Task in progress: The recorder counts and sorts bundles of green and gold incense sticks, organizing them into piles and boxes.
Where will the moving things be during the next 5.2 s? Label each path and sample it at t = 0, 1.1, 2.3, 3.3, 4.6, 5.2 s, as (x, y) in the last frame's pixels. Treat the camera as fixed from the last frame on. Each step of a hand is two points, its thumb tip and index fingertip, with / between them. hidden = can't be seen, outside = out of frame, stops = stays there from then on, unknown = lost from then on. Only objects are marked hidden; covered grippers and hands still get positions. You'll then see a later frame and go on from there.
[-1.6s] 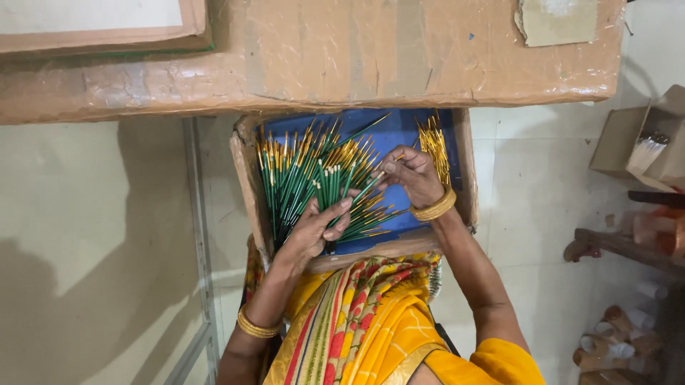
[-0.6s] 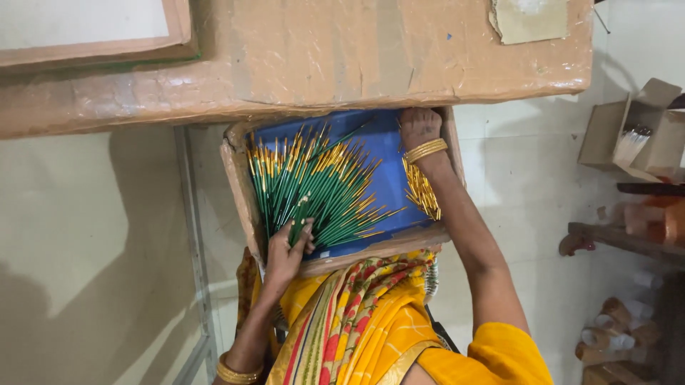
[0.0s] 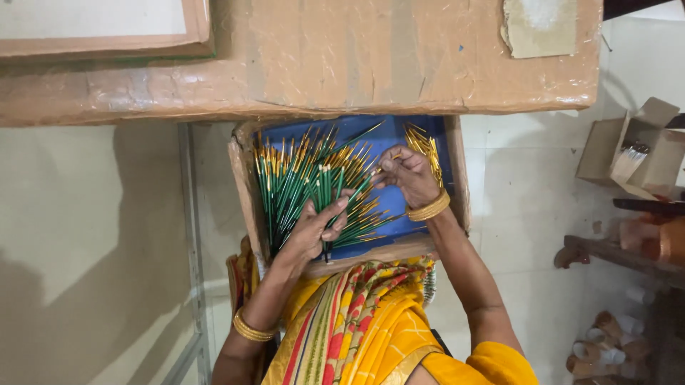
small handful of green brush handles: (326, 195) (308, 198) (313, 215) (339, 194) (341, 195) (325, 209)
left hand: (344, 202)/(352, 193) (323, 202)/(323, 181) (323, 223)/(324, 215) (357, 204)/(365, 197) (356, 206)/(364, 201) (320, 219)/(323, 199)
right hand: (387, 161)/(384, 162) (413, 124)/(416, 113) (414, 135)/(415, 135) (388, 172)/(389, 173) (392, 169)/(390, 171) (415, 139)/(410, 132)

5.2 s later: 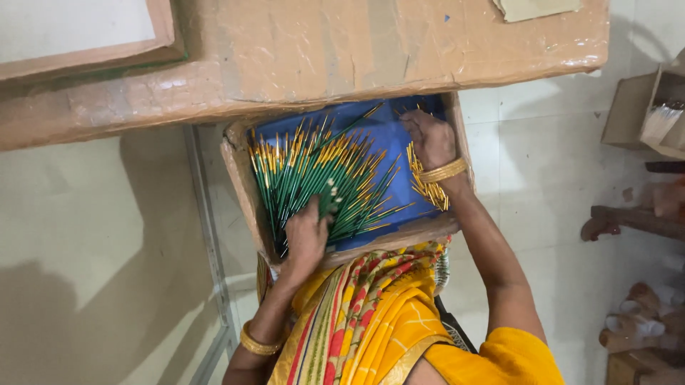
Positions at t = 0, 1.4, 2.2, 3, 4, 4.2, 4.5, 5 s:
small handful of green brush handles: (324, 203) (330, 190) (323, 201) (352, 197) (352, 190) (350, 189) (355, 202) (338, 204)
left hand: (320, 214)/(322, 194) (343, 199)/(351, 190) (329, 211)/(334, 200) (353, 203)/(358, 196) (360, 197)/(374, 187) (360, 199)/(370, 191) (357, 206)/(359, 198) (339, 209)/(340, 195)
right hand: (411, 123)/(406, 117) (380, 160)/(379, 162) (410, 116)/(408, 108) (378, 167)/(379, 169) (397, 153)/(394, 153) (393, 159)/(395, 160) (377, 170)/(378, 176) (400, 124)/(401, 118)

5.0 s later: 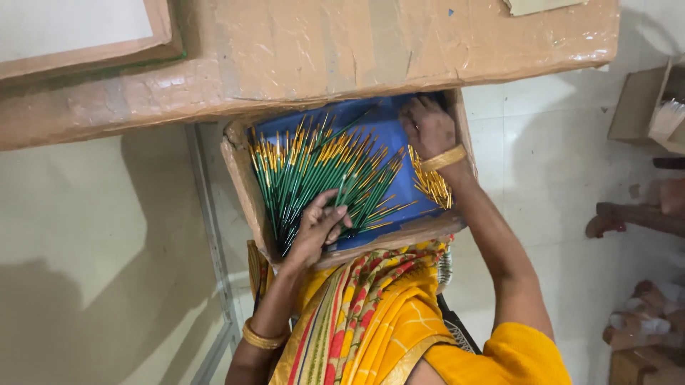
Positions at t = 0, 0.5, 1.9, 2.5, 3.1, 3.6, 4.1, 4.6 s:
small handful of green brush handles: (340, 198) (350, 187) (354, 194) (332, 194) hidden hidden hidden hidden
large bundle of green gold-tipped brushes: (303, 174) (303, 174) (303, 174) (303, 174) (303, 174) (314, 169) (329, 167) (350, 180)
left hand: (341, 203)/(343, 190) (357, 198)/(365, 189) (349, 195)/(364, 188) (334, 203)/(338, 192) (267, 198)/(264, 196) (306, 161)/(245, 143) (335, 181)/(309, 159) (353, 207)/(325, 166)
right hand: (404, 117)/(405, 111) (385, 164)/(386, 163) (387, 147)/(385, 148) (361, 146)/(358, 142) (347, 187)/(343, 164) (358, 161)/(353, 163) (323, 164)/(322, 163) (344, 189)/(343, 180)

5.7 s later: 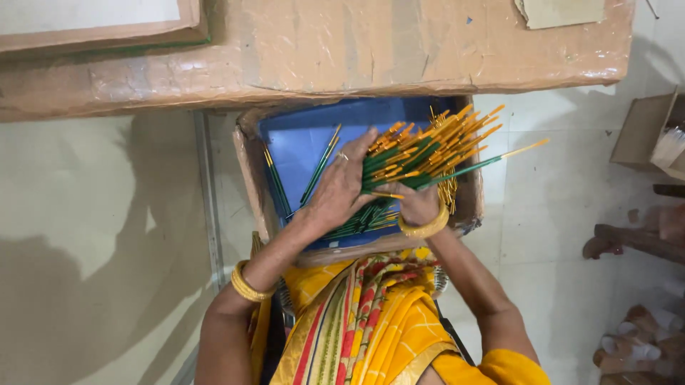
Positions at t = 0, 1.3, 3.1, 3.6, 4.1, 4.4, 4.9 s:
large bundle of green gold-tipped brushes: (412, 158) (370, 167) outside outside outside outside outside
smaller bundle of green gold-tipped brushes: (359, 219) (359, 219) (359, 219) (359, 219) (359, 219) (359, 219) (342, 191)
left hand: (385, 195)/(372, 132) (351, 171)/(350, 139) outside unknown
right hand: (380, 186)/(404, 140) (390, 149)/(372, 140) outside outside outside (347, 153)/(332, 144) (343, 209)/(327, 176)

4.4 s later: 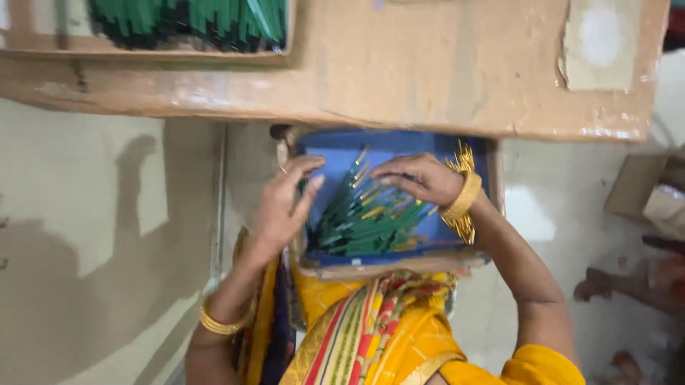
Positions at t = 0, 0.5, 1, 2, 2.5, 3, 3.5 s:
smaller bundle of green gold-tipped brushes: (366, 217) (358, 215) (371, 215) (357, 209) (385, 193) (385, 199) (325, 115)
left hand: (317, 181)/(319, 162) (356, 197)/(327, 167) (384, 251)/(365, 186) (365, 220)/(366, 198) (394, 209)/(388, 180) (400, 205)/(386, 180) (329, 141)/(298, 113)
right hand: (385, 183)/(371, 173) (362, 233)/(350, 200) (427, 241)/(421, 228) (392, 190)/(386, 167) (412, 213)/(406, 167) (374, 225)/(389, 175) (387, 226)/(381, 211)

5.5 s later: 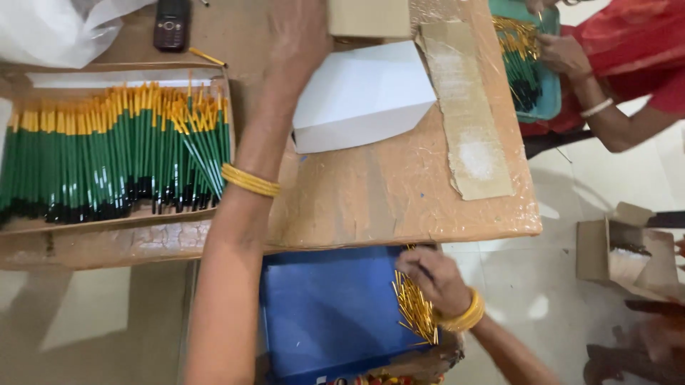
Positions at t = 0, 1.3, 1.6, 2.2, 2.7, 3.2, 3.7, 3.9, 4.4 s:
thick bundle of green white-tipped handles: hidden (352, 12) (351, 16) (391, 77) (434, 144) (438, 152) (429, 151) (425, 170) (415, 175)
small brown cardboard box: (369, 17) (357, 42) (362, 42) (374, 36) hidden hidden hidden hidden hidden
left hand: (320, 25)/outside (319, 58)/(310, 5) (322, 63)/(312, 9) (326, 47)/(323, 12) unknown
right hand: (407, 264)/(403, 260) (402, 53)/(403, 41) (422, 73)/(426, 59) (374, 15)/outside (398, 162)/(405, 151) (414, 166)/(437, 149) (404, 167)/(430, 142) (396, 182)/(418, 161) (388, 204)/(398, 175)

